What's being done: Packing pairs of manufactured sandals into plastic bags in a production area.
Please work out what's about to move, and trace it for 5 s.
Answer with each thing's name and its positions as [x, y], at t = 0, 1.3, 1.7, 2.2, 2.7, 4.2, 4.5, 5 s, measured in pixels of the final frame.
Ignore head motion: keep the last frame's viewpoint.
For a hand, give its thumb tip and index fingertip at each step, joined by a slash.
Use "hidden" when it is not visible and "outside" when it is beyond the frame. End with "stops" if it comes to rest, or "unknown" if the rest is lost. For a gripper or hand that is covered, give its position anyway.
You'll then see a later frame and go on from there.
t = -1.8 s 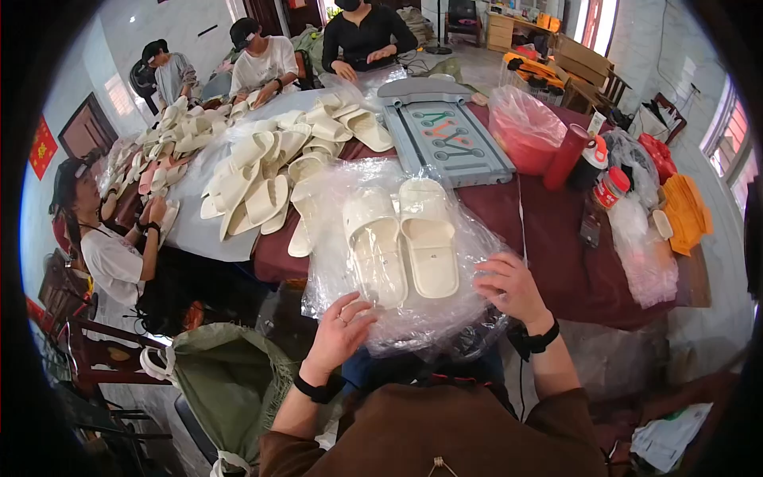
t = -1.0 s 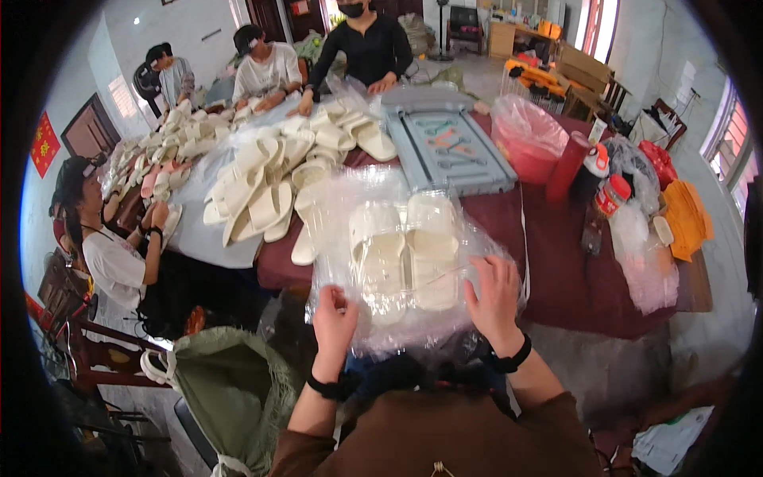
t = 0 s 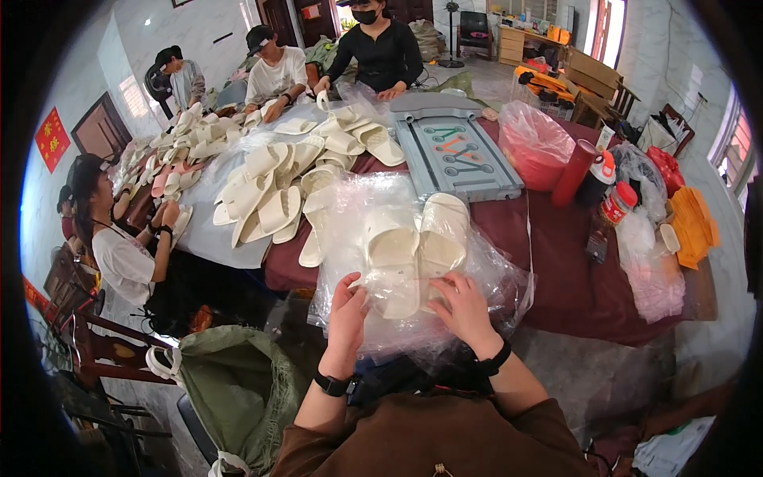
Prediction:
pair of cream sandals in a clear bag: [415, 254] [406, 260] [377, 265] [188, 316] [282, 400] hidden hidden hidden
cream slide sandal: [248, 191] [248, 191] [248, 191] [248, 191] [248, 191] [249, 195] [258, 190] [280, 153]
cream slide sandal: [265, 161] [265, 161] [265, 161] [265, 161] [265, 161] [263, 167] [269, 170] [316, 150]
left hand: [360, 287]/[357, 275] [372, 308]/[377, 286] [357, 306]/[358, 283] [201, 348]/[186, 344] [283, 400]/[278, 392] [252, 217]/[231, 212] [262, 192]/[257, 197] [274, 113]/[292, 108]
right hand: [433, 304]/[435, 283] [417, 298]/[431, 274] [426, 326]/[432, 287] [432, 325]/[433, 284] [433, 324]/[434, 287] [425, 326]/[431, 295] stops

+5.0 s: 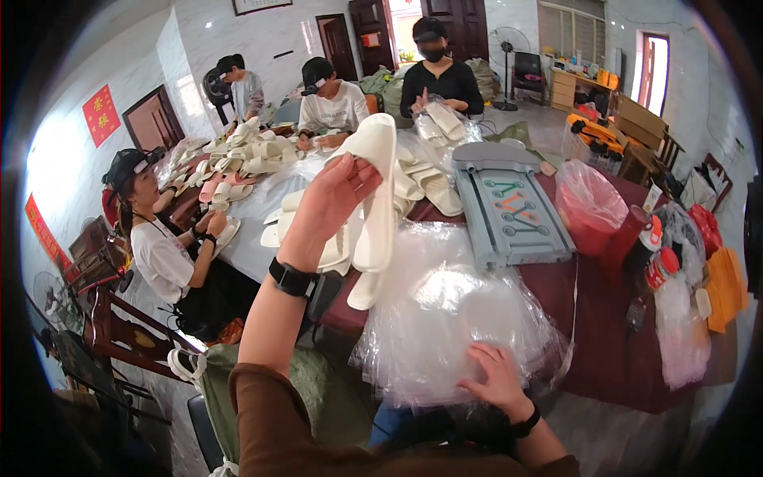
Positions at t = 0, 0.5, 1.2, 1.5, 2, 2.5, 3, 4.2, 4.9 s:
cream slide sandal: [346, 197] [399, 328] [401, 335] [411, 327] [437, 324] [435, 324] [453, 323] [516, 371] [486, 394]
cream slide sandal: [376, 191] [475, 334] [476, 335] [481, 331] [490, 313] [487, 324] [499, 308] [556, 342] [530, 348]
left hand: [346, 157]/[364, 154] [498, 311]/[501, 299] [401, 347]/[376, 329] [404, 333]/[399, 321] [426, 338]/[425, 320] [429, 336]/[420, 318] [441, 353]/[426, 324] [445, 347]/[443, 315] [446, 340]/[450, 314]
right hand: [461, 380]/[472, 352] [495, 349]/[482, 340] [478, 362]/[483, 346] [492, 356]/[494, 338] [506, 334]/[512, 312] [498, 332]/[511, 312] [474, 309]/[485, 311] [550, 360]/[545, 348] [522, 386]/[522, 371]

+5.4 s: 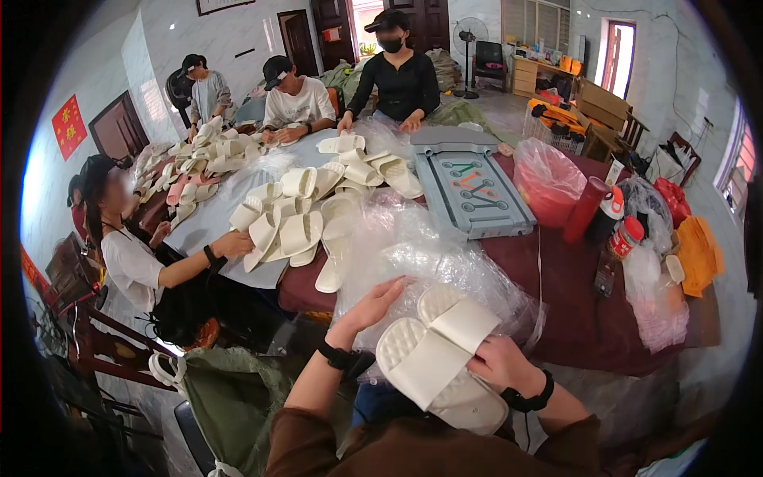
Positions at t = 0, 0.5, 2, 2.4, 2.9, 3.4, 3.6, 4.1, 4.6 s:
cream slide sandal: [435, 376] [441, 374] [435, 344] [400, 286] [395, 286] [395, 286] [393, 292] [398, 280] [396, 285]
cream slide sandal: [463, 328] [474, 328] [468, 289] [448, 264] [444, 274] [444, 274] [443, 285] [449, 292] [444, 294]
clear plastic bag: [423, 280] [418, 276] [432, 284] [435, 290] [427, 300] [431, 308] [425, 309] [422, 306] [412, 299]
left hand: [400, 285]/[412, 282] [411, 293]/[415, 276] [456, 343]/[481, 312] [454, 360]/[482, 333] [393, 347]/[381, 307] [391, 352]/[366, 328] [390, 351]/[365, 326] [369, 322]/[364, 301] [371, 332]/[366, 310]
right hand: [467, 363]/[466, 350] [464, 367]/[474, 359] [458, 325]/[465, 317] [422, 278]/[430, 279] [431, 362]/[426, 326] [497, 307]/[503, 296] [483, 320]/[489, 308] [483, 320]/[487, 301] [440, 361]/[469, 303]

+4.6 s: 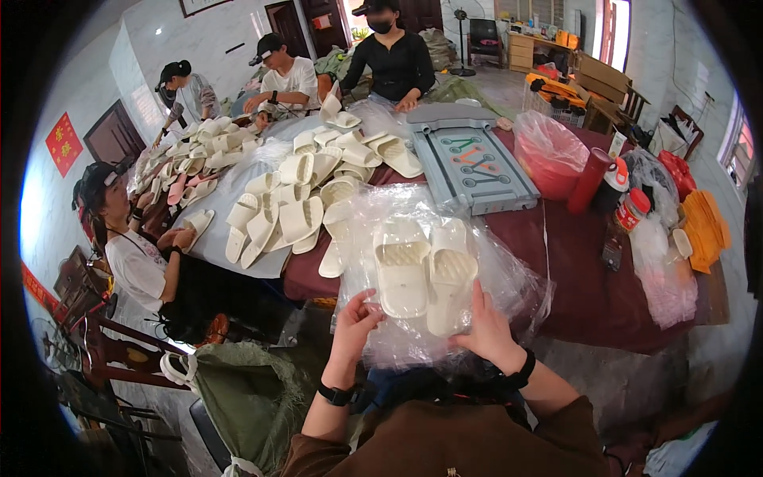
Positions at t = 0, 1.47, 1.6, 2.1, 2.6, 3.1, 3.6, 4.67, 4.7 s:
cream slide sandal: [402, 267] [396, 263] [389, 265] [397, 261] [399, 257] [382, 255] [373, 260] hidden hidden
cream slide sandal: [451, 274] [441, 240] [439, 243] [450, 238] [454, 241] [439, 241] [415, 263] hidden hidden
clear plastic bag: [420, 280] [421, 263] [413, 264] [423, 261] [420, 254] [407, 249] [395, 260] [255, 386] [261, 386]
left hand: [379, 316]/[373, 294] [369, 295]/[371, 288] [378, 308]/[369, 295] [378, 316]/[365, 283] [361, 297]/[369, 283] [359, 291]/[351, 277] [391, 290]/[352, 275] [258, 396]/[235, 377] [262, 398]/[240, 380]
right hand: [450, 343]/[478, 282] [493, 281]/[487, 268] [477, 278]/[477, 267] [488, 269]/[488, 239] [486, 267]/[479, 250] [469, 279]/[465, 248] [446, 317]/[452, 309] [450, 314]/[452, 283] [449, 314]/[452, 283]

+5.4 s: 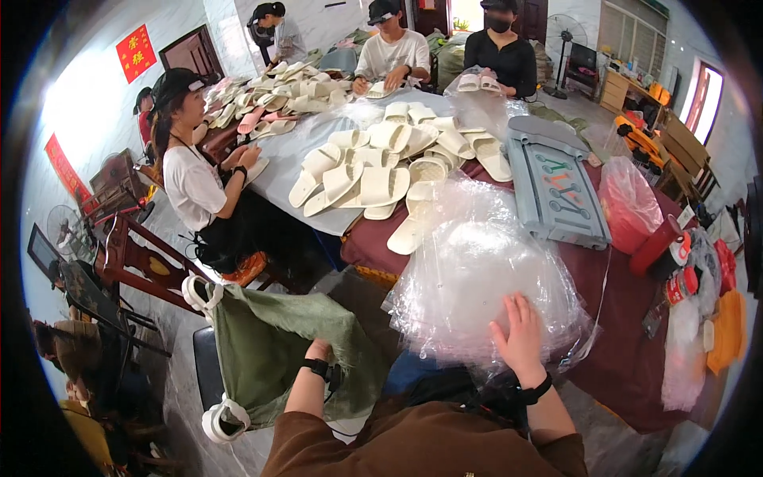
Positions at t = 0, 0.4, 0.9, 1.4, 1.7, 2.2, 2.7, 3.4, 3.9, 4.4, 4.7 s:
cream slide sandal: [414, 224] [414, 224] [414, 224] [408, 215] [412, 166] [447, 164] [492, 289] [494, 290] [495, 288] [490, 286] [489, 288]
cream slide sandal: hidden hidden [421, 177] [421, 177] [394, 193] [473, 139] [436, 219] stops
left hand: [342, 340]/[335, 333] [311, 342]/[303, 339] [392, 213]/[387, 211] [414, 218]/[403, 215] [390, 162]/[391, 170] [438, 162]/[443, 158] [460, 293]/[461, 271] [324, 383]/[319, 380] [330, 369]/[324, 365] [380, 314]/[385, 282] [440, 236]/[429, 220]

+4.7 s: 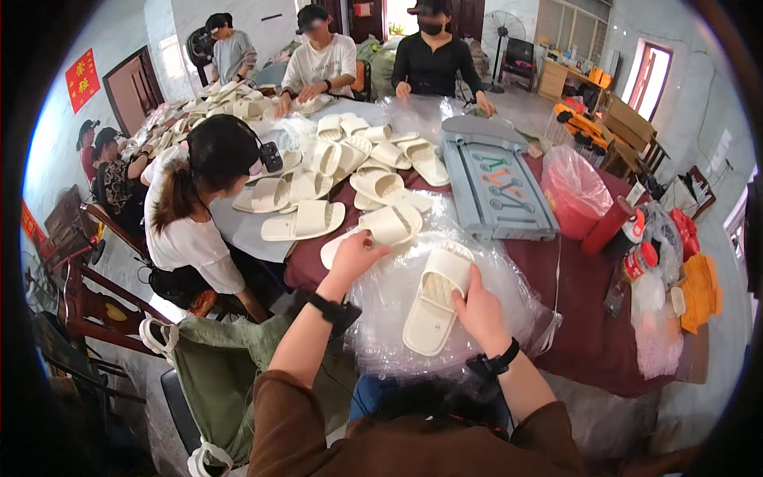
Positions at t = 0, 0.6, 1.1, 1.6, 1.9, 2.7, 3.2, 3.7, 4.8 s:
cream slide sandal: [438, 298] [477, 269] [471, 275] [466, 264] [495, 254] [508, 321] [479, 344] [495, 328] [455, 258]
cream slide sandal: [373, 235] [428, 254] [429, 285] [426, 285] [463, 272] [473, 357] [453, 392] [463, 365] [409, 266]
clear plastic bag: hidden hidden hidden hidden [410, 284] [426, 280] [426, 281] [426, 282] [452, 289]
left hand: [381, 251]/[369, 236] [440, 252]/[435, 240] [441, 321]/[437, 292] [432, 332]/[426, 302] [432, 342]/[428, 303] [428, 330]/[441, 300] [426, 299]/[435, 288] [435, 325]/[453, 306] [462, 384]/[488, 343]
right hand: [456, 295]/[476, 266] [497, 268]/[511, 237] [490, 275]/[497, 250] [438, 271]/[451, 277] [483, 261]/[490, 276] [497, 352]/[500, 337] [480, 385]/[475, 369] [475, 356]/[485, 353] [429, 269]/[440, 265]

